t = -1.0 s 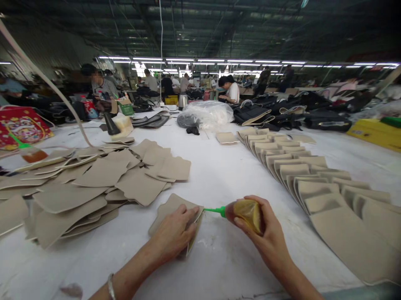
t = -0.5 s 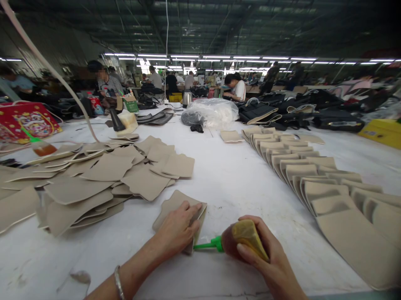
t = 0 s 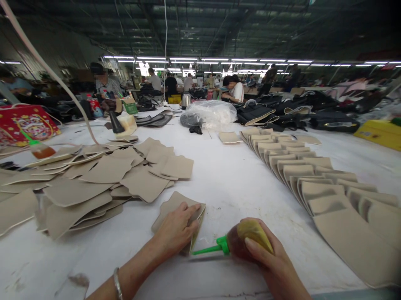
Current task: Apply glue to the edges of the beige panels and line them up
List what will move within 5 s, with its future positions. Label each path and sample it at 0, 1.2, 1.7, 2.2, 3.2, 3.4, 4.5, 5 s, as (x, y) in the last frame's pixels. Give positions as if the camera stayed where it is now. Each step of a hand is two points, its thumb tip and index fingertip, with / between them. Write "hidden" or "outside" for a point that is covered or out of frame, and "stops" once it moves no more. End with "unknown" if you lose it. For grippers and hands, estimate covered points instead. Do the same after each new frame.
glue bottle with green nozzle: (246, 239) (303, 176) (295, 177) (287, 178) (278, 182) (271, 188) (276, 205) (270, 207)
beige panel: (179, 218) (213, 147) (231, 138) stops
beige panel: (177, 167) (177, 167) (177, 167) (178, 168) (187, 223) (187, 223) (175, 213) (170, 209)
left hand: (196, 219)/(201, 205) (216, 143)/(216, 144) (243, 140)/(241, 142) (197, 173)/(192, 164) (199, 245)/(198, 231) (199, 251)/(204, 234) (194, 230)/(194, 220) (189, 219)/(189, 210)
right hand: (247, 239)/(243, 229) (311, 171)/(293, 168) unknown

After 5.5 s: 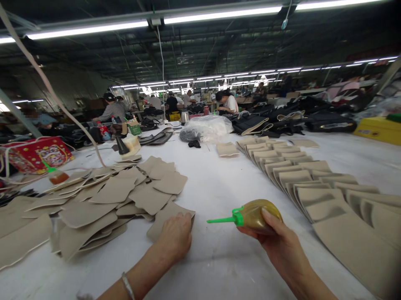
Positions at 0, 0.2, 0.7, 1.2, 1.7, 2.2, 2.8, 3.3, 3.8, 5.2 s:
glue bottle with green nozzle: (257, 216) (247, 217) (216, 213) (215, 212) (218, 214) (219, 216) (217, 226) (216, 233) (216, 237) (223, 212)
left hand: (183, 232)/(189, 225) (182, 229)/(193, 221) (183, 225)/(194, 218) (183, 226)/(195, 219) (184, 227)/(196, 216) stops
right hand: (261, 210)/(252, 205) (246, 214)/(245, 207) (209, 217)/(218, 198) (207, 214)/(218, 200) (211, 215)/(220, 204) (215, 214)/(221, 205) (213, 226)/(219, 215) (213, 232)/(218, 221) (214, 238)/(219, 222) (217, 217)/(225, 204)

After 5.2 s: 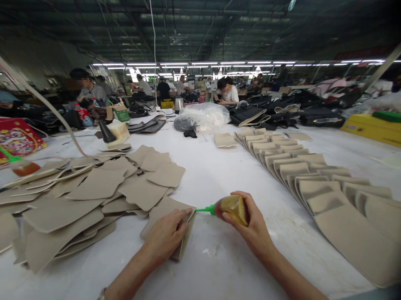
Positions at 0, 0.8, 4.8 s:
glue bottle with green nozzle: (230, 209) (232, 211) (276, 184)
beige panel: (168, 225) (168, 224) (225, 140)
right hand: (224, 215)/(232, 199) (228, 213)/(234, 203) (290, 179)/(272, 177)

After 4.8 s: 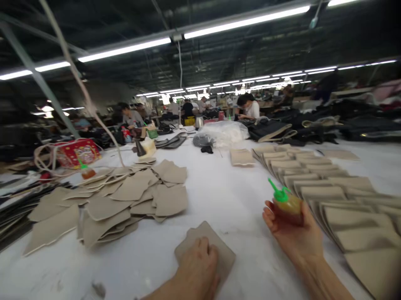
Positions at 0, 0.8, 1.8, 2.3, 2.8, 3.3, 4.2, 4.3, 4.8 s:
glue bottle with green nozzle: (288, 208) (286, 209) (232, 226) (225, 228) (229, 224) (230, 234) (233, 244) (229, 254) (232, 250)
beige panel: hidden (203, 250) (178, 234) (177, 235) (177, 235) (177, 236) (180, 238) stops
right hand: (305, 205)/(283, 200) (296, 204)/(274, 199) (223, 228)/(234, 210) (218, 231)/(226, 212) (223, 228)/(232, 212) (225, 234)/(231, 219) (227, 251)/(234, 233) stops

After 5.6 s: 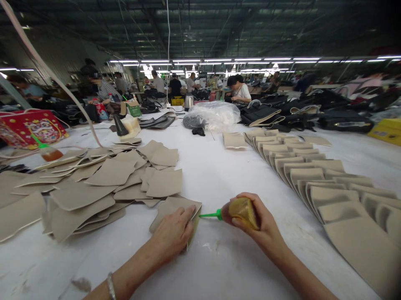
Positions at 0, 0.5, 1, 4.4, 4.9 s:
glue bottle with green nozzle: (239, 213) (238, 214) (236, 211) (291, 183) (298, 229)
beige panel: (176, 219) (176, 219) (176, 219) (238, 147) (238, 147)
beige panel: (165, 182) (165, 182) (165, 182) (187, 217) (187, 219)
left hand: (190, 220)/(196, 207) (190, 220)/(196, 207) (190, 220)/(196, 208) (199, 237)/(202, 225) (195, 247)/(199, 233)
right hand: (234, 219)/(239, 200) (232, 217)/(237, 200) (231, 213)/(237, 199) (302, 177)/(286, 172) (309, 225)/(297, 212)

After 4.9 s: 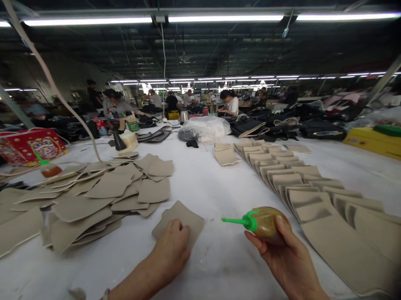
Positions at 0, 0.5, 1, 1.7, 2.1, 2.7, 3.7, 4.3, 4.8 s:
glue bottle with green nozzle: (267, 225) (258, 230) (227, 221) (228, 224) (229, 227) (227, 238) (226, 247) (231, 242) (232, 233)
left hand: (185, 251)/(190, 238) (184, 230)/(190, 230) (185, 228)/(198, 217) (189, 229)/(197, 217) (191, 229)/(196, 218) (189, 229)/(193, 220) stops
right hand: (272, 220)/(267, 211) (259, 226)/(257, 213) (219, 226)/(227, 205) (221, 225)/(229, 208) (224, 227)/(230, 211) (223, 238)/(228, 219) (225, 249)/(229, 230) (227, 246)/(233, 227) (227, 238)/(232, 221)

